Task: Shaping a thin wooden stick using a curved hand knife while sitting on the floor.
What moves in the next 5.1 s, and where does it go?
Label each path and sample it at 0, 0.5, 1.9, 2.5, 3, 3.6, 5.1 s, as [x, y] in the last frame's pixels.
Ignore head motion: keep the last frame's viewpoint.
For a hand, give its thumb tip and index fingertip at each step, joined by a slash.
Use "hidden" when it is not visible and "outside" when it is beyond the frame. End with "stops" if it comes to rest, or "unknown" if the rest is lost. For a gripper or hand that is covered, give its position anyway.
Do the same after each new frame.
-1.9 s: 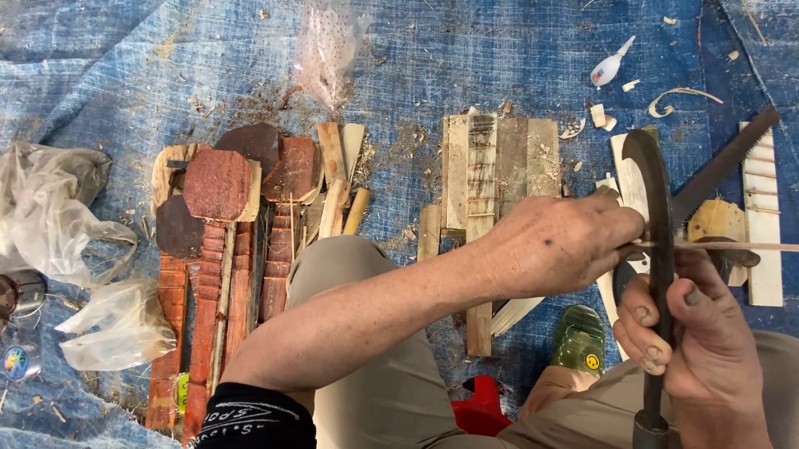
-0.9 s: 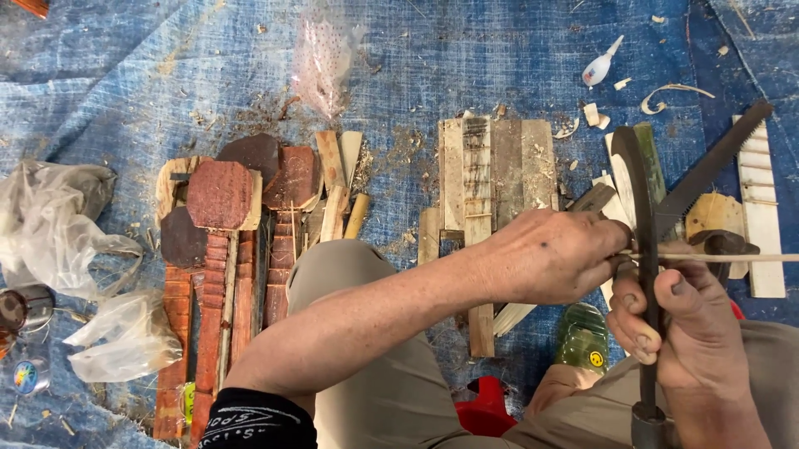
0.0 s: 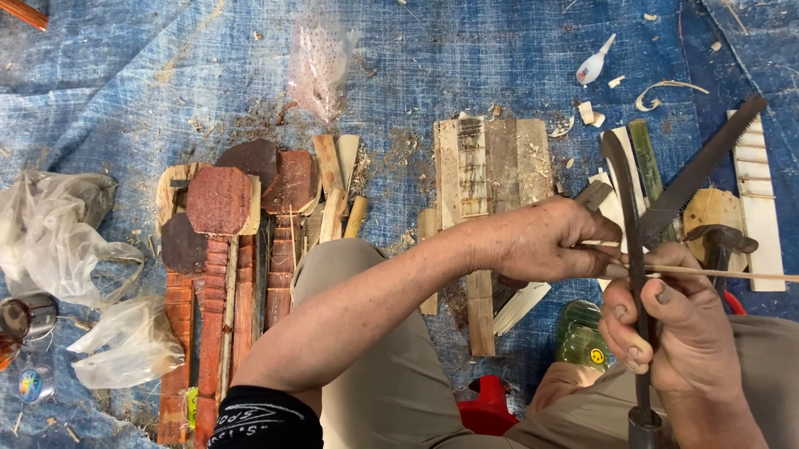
curved hand knife: [638, 281] [587, 285] [563, 299] [563, 299] [563, 299] [563, 299] [576, 218]
long thin wooden stick: [714, 273] hidden [694, 180] [682, 198] [673, 211] [659, 278] hidden
short wooden peg: [599, 243] hidden [533, 133] hidden hidden [528, 133] hidden
left hand: [598, 267]/[597, 269] [517, 166]/[493, 172] [561, 139]/[565, 152] [561, 274]/[554, 282] [548, 187]/[527, 202] [559, 135]/[569, 140] [548, 150]/[568, 131]
right hand: [655, 284]/[650, 259] [580, 254]/[557, 227] [589, 139]/[587, 126] [602, 268]/[586, 293] [578, 198]/[565, 192] [535, 231]/[550, 217] [577, 209]/[581, 130]

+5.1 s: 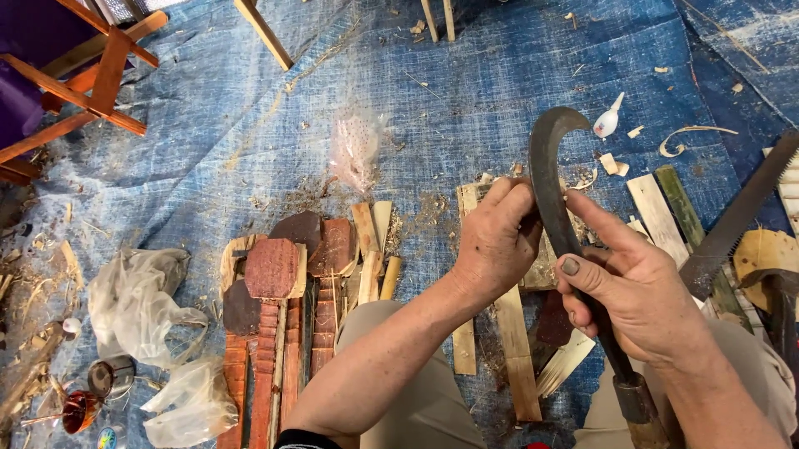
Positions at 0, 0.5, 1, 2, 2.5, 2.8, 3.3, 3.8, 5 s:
curved hand knife: [579, 272] [582, 270] [584, 273] [584, 274] [588, 277] [588, 275] [609, 268] [597, 272] [597, 282]
short wooden peg: hidden hidden hidden hidden hidden hidden hidden [547, 195] [562, 220]
left hand: [540, 211]/[551, 194] [540, 212]/[548, 197] [541, 213]/[550, 205] [541, 213]/[549, 204] [545, 211]/[552, 206] [547, 218]/[546, 219] [560, 232]/[567, 232] [537, 195]/[530, 192] [561, 221]/[562, 219]
right hand: [569, 264]/[570, 192] [572, 261]/[571, 192] [575, 264]/[570, 198] [574, 268]/[572, 200] [581, 267]/[573, 198] [583, 263]/[578, 208] [607, 248]/[604, 211] [597, 246]/[578, 196] [596, 264]/[586, 210]

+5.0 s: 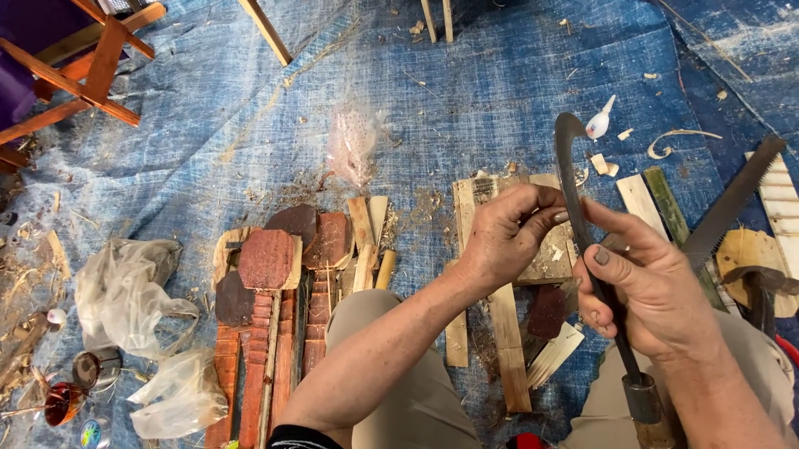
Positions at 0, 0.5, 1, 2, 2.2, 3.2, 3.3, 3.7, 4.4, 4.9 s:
curved hand knife: [594, 272] [645, 264] [667, 265] [616, 279] stops
short wooden peg: [562, 211] [583, 226] hidden hidden hidden hidden hidden hidden hidden hidden
left hand: [560, 212]/[562, 210] [573, 230]/[577, 230] [521, 246]/[526, 253] [586, 217]/[586, 212] [588, 219]/[585, 213] [583, 218]/[580, 215] stops
right hand: [595, 253]/[586, 202] [648, 240]/[650, 212] [669, 244]/[672, 212] [614, 266]/[609, 202] [617, 267]/[611, 204] [614, 273]/[608, 208] [614, 272]/[608, 208] [614, 272]/[606, 209] [614, 271]/[608, 206] [623, 267]/[609, 213]

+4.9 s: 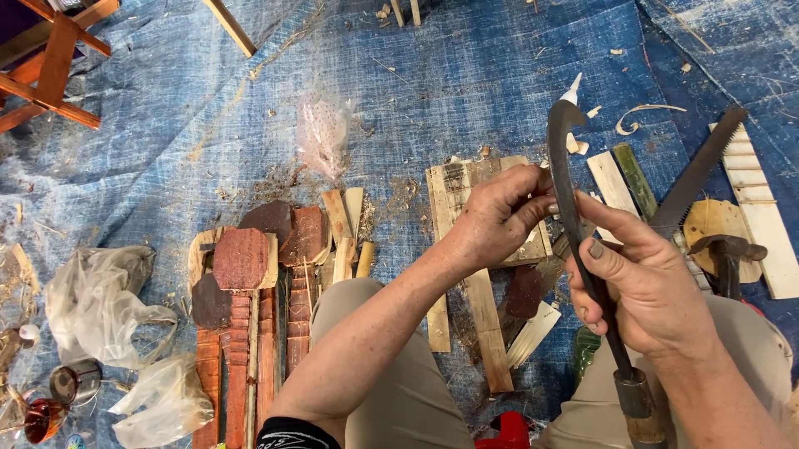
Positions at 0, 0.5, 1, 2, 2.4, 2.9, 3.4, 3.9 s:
curved hand knife: [584, 264] [613, 252] [606, 253] [637, 258] [635, 260] [576, 259] [579, 263] [568, 265]
short wooden peg: hidden hidden [567, 183] hidden hidden hidden [538, 196] [552, 202]
left hand: [554, 203]/[545, 204] [557, 192]/[560, 193] [551, 187]/[549, 181] [506, 235]/[500, 243] [499, 181]/[495, 194] [536, 192]/[540, 192] [533, 198]/[537, 204] [542, 210]/[545, 201]
right hand: [588, 247]/[574, 195] [617, 234]/[603, 196] [614, 230]/[593, 181] [643, 239]/[641, 184] [639, 240]/[631, 183] [577, 241]/[564, 194] [575, 242]/[567, 191] [561, 251]/[560, 190]

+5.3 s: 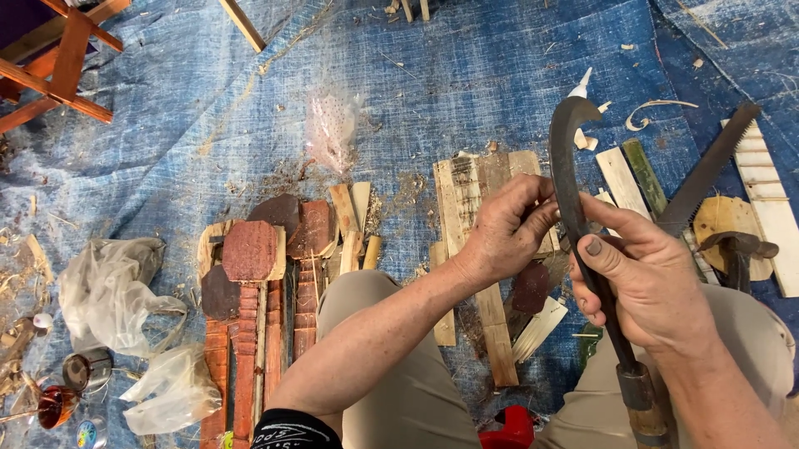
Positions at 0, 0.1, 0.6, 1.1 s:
left hand: [560, 207]/[556, 203] [559, 207]/[556, 204] [562, 207]/[565, 206] [561, 216]/[563, 219]
right hand: [587, 243]/[580, 195] [587, 243]/[580, 193] [592, 244]/[583, 194] [595, 240]/[585, 213]

